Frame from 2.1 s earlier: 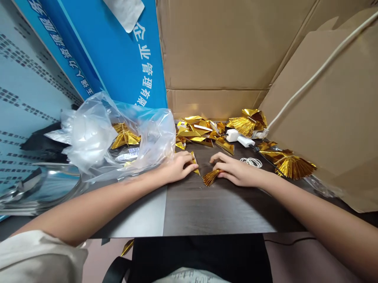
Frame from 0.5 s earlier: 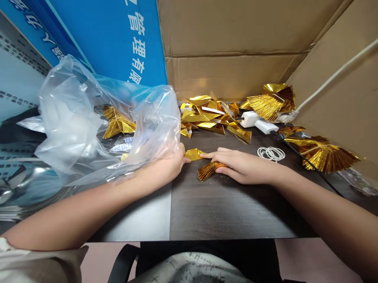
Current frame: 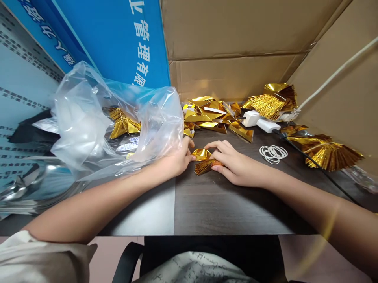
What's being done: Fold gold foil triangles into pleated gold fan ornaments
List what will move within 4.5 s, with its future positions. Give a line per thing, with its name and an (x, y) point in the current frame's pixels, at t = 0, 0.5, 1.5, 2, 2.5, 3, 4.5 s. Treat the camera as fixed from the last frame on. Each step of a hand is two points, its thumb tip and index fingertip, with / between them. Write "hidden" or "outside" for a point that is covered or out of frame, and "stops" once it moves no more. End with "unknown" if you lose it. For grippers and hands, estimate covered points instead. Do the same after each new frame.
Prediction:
pleated stack of gold foil triangles: (205, 166) (203, 164) (216, 157) (218, 166) (217, 165) (214, 169) (202, 172)
folded gold foil triangle: hidden hidden (199, 147) (202, 156) (204, 157) (200, 159) (195, 162)
left hand: (192, 156)/(192, 150) (198, 156)/(202, 158) (203, 164)/(201, 160) (194, 157)/(196, 158) (197, 160)/(196, 161) (191, 152)/(187, 152) (201, 156)/(201, 150)
right hand: (213, 166)/(214, 167) (211, 163)/(204, 161) (222, 154)/(216, 155) (225, 164)/(216, 166) (224, 164)/(215, 165) (221, 168)/(212, 167) (210, 172)/(202, 172)

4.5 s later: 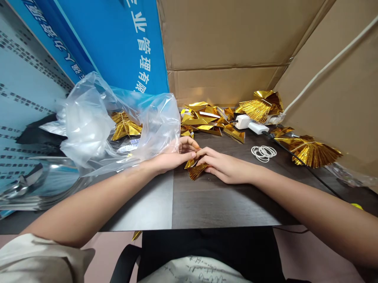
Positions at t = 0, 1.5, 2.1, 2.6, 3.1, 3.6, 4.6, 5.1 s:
pleated stack of gold foil triangles: (198, 170) (201, 167) (202, 163) (200, 161) (199, 161) (199, 162) (208, 168) (208, 154)
folded gold foil triangle: (192, 160) (199, 149) (200, 152) (200, 155) hidden hidden hidden hidden
left hand: (197, 155)/(197, 150) (191, 156)/(195, 154) (193, 153)/(196, 153) (194, 156)/(198, 155) (196, 157)/(195, 153) (194, 149)/(195, 149) (195, 158)/(195, 156) (187, 158)/(193, 159)
right hand: (206, 170)/(198, 170) (209, 165)/(201, 165) (209, 161)/(204, 160) (207, 162)/(197, 156) (206, 161)/(197, 156) (206, 160)/(200, 160) (216, 164)/(208, 165) (215, 155)/(208, 154)

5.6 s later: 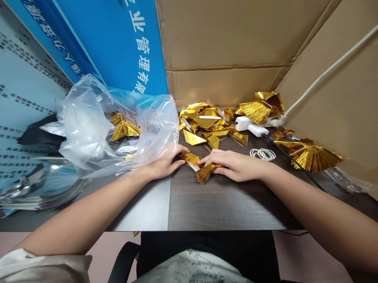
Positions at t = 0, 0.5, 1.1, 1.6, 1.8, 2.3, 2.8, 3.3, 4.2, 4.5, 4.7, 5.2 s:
left hand: (185, 160)/(189, 155) (186, 158)/(186, 160) (186, 159)/(186, 160) (186, 161)/(185, 161) (186, 161)/(186, 161) (186, 162)/(185, 160) (185, 162)/(187, 162) (185, 164)/(186, 163) (185, 162)/(187, 164) (186, 163)/(190, 165) (185, 163)/(191, 164) (185, 161)/(182, 161)
right hand: (213, 170)/(200, 167) (214, 177)/(203, 178) (214, 173)/(207, 173) (210, 171)/(205, 170) (210, 172)/(206, 171) (208, 170)/(203, 171) (208, 170)/(200, 167) (209, 170)/(204, 170) (209, 169)/(204, 169) (208, 169)/(202, 170) stops

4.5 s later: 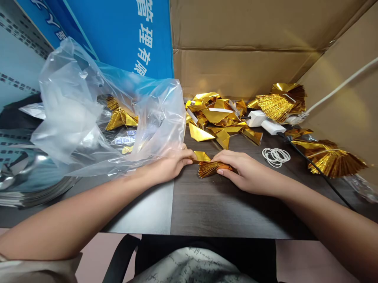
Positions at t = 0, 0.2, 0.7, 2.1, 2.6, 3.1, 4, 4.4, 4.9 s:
pleated stack of gold foil triangles: (210, 168) (210, 169) (209, 167) (205, 166) (203, 164) (202, 165) (210, 168) (214, 164) (214, 165)
folded gold foil triangle: (200, 134) (200, 134) (200, 134) (200, 134) (200, 134) (200, 134) (206, 134) (200, 142) (195, 130)
left hand: (191, 159)/(196, 162) (191, 159)/(197, 161) (190, 157)/(186, 156) (194, 158)/(194, 159) (192, 158)/(199, 159) (193, 159)/(197, 162) (205, 143)/(206, 130) (205, 149)/(203, 138) (194, 135)/(198, 134)
right hand: (217, 169)/(209, 168) (217, 170)/(208, 169) (217, 168)/(208, 166) (213, 167)/(203, 164) (212, 167)/(197, 152) (210, 166)/(200, 157) (219, 166)/(213, 166) (221, 162)/(215, 162) (222, 163)/(215, 162)

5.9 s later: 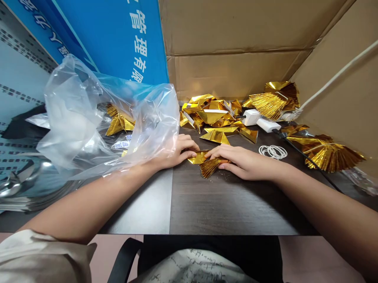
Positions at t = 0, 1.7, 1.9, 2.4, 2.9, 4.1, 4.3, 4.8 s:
pleated stack of gold foil triangles: (210, 167) (209, 168) (208, 170) (203, 167) (203, 168) (204, 163) (203, 163) (200, 163)
folded gold foil triangle: (198, 158) (197, 159) (197, 155) (199, 149) hidden hidden hidden hidden
left hand: (196, 153)/(198, 152) (188, 151)/(186, 149) (193, 143)/(195, 149) (206, 154)/(200, 155) (196, 146)/(207, 135) (200, 156)/(201, 157) stops
right hand: (218, 165)/(208, 161) (218, 166)/(211, 165) (217, 167)/(209, 166) (212, 166)/(205, 165) (212, 167)/(204, 163) (212, 164)/(200, 154) (211, 164)/(200, 155) (210, 165)/(198, 153)

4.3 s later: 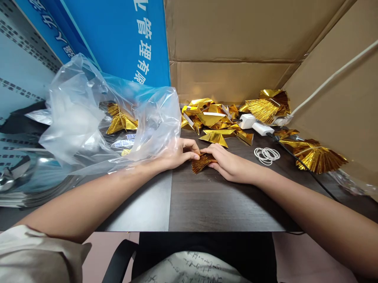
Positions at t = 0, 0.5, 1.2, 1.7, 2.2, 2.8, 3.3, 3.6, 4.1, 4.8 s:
pleated stack of gold foil triangles: (201, 163) (199, 163) (198, 162) (211, 165) (222, 157) (218, 160) (218, 163) (215, 164) (210, 162) (208, 160)
folded gold foil triangle: (210, 138) (210, 138) (210, 138) (213, 137) (210, 146) (207, 151) (206, 151) (207, 150) (208, 152) hidden
left hand: (199, 156)/(198, 156) (198, 154)/(198, 155) (197, 154)/(198, 156) (203, 152)/(208, 146) (201, 150)/(201, 152) (198, 153)/(196, 151) (194, 151)/(189, 153) (194, 149)/(191, 150) (202, 153)/(203, 155) (200, 154)/(201, 155)
right hand: (209, 164)/(199, 155) (208, 164)/(197, 153) (206, 163)/(196, 156) (220, 163)/(214, 163) (229, 157)/(224, 155) (224, 160)/(216, 156) (224, 163)/(214, 157) (221, 164)/(214, 161) (216, 162)/(209, 159) (214, 160)/(207, 157)

